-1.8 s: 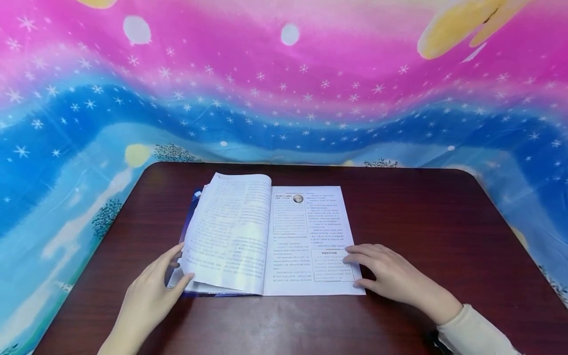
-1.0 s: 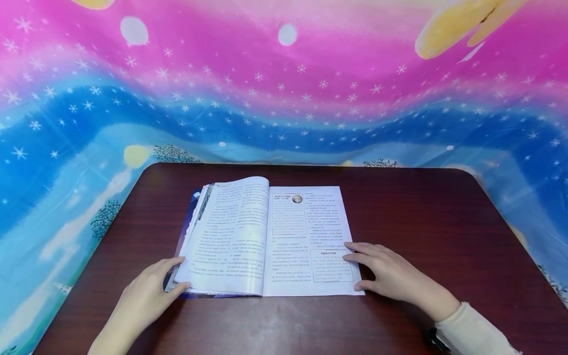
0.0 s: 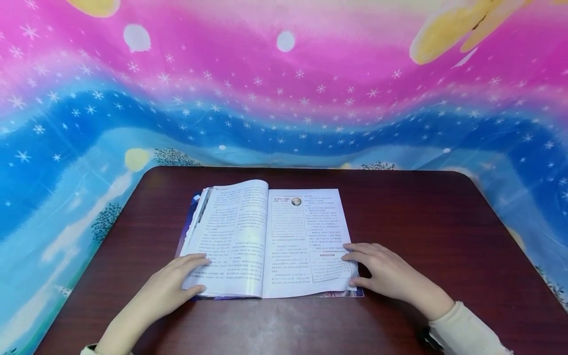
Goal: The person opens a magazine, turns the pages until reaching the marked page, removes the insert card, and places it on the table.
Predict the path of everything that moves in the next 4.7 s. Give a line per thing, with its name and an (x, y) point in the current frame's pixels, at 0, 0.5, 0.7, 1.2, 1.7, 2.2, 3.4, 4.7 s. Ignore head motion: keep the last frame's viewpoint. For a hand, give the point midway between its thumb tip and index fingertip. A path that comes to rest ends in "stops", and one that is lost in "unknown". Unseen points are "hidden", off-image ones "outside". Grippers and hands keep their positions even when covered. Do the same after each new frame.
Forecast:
left hand: (209, 275) (208, 277) (208, 277) (223, 274) (264, 264) (303, 256) (275, 240) (202, 254)
right hand: (349, 273) (346, 261) (343, 257) (332, 248) (321, 242) (314, 242) (313, 231) (347, 253)

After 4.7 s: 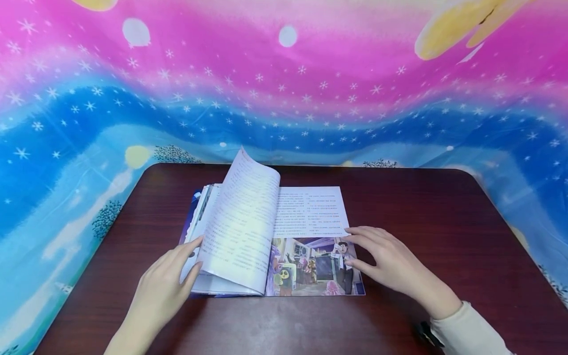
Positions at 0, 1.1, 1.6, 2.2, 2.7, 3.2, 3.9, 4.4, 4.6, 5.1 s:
left hand: (203, 253) (189, 270) (190, 276) (202, 273) (204, 273) (203, 274) (203, 273) (224, 260) (245, 259) (291, 251)
right hand: (349, 252) (353, 273) (354, 274) (353, 274) (351, 271) (350, 261) (341, 246) (329, 240) (325, 239) (315, 235)

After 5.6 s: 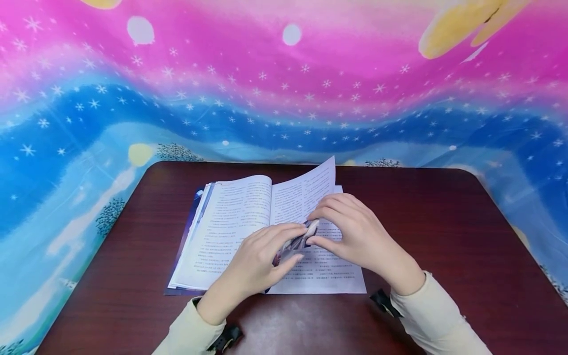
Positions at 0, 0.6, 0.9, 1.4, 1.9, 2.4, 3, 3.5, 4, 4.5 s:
left hand: (307, 244) (297, 238) (284, 240) (253, 245) (229, 250) (213, 252) (193, 261) (187, 268) (192, 272) (201, 273)
right hand: (312, 232) (311, 227) (319, 227) (333, 241) (342, 259) (349, 268) (354, 274) stops

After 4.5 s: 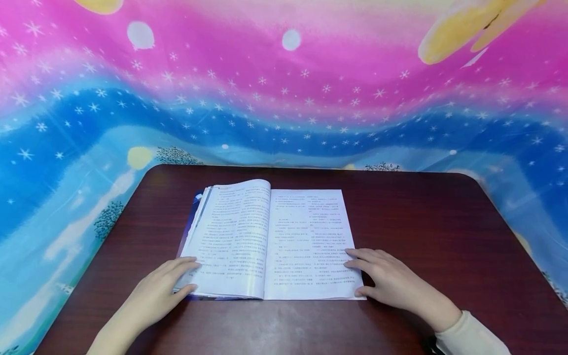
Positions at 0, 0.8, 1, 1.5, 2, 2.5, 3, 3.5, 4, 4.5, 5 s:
left hand: (200, 278) (200, 279) (200, 279) (219, 272) (271, 271) (307, 267) (305, 261) (287, 254) (265, 249) (235, 245) (209, 246)
right hand: (354, 282) (349, 268) (348, 264) (338, 252) (324, 249) (317, 250) (311, 247) (314, 243) (324, 248) (336, 258) (344, 268)

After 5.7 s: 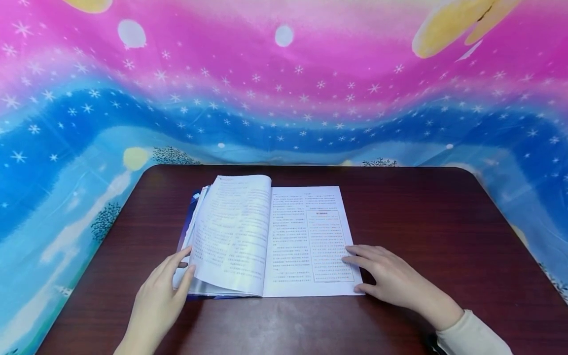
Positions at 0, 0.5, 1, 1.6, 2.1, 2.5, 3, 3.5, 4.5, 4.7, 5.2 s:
left hand: (193, 258) (187, 267) (199, 274) (200, 273) (200, 274) (200, 274) (202, 271) (222, 268) (287, 262) (294, 259) (300, 253)
right hand: (353, 276) (353, 277) (354, 279) (352, 278) (350, 273) (348, 266) (344, 257) (335, 250) (310, 244) stops

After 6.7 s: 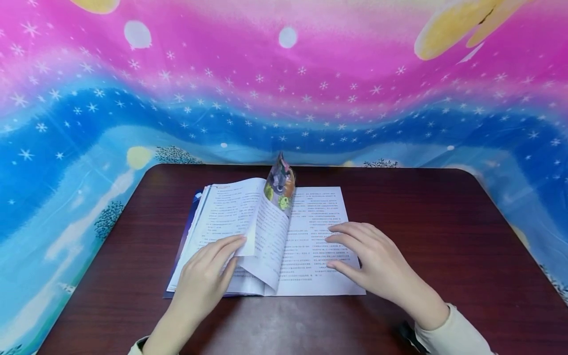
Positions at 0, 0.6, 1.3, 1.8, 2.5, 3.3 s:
left hand: (244, 248) (216, 255) (198, 263) (193, 269) (210, 269) (208, 271)
right hand: (330, 254) (345, 267) (352, 275) stops

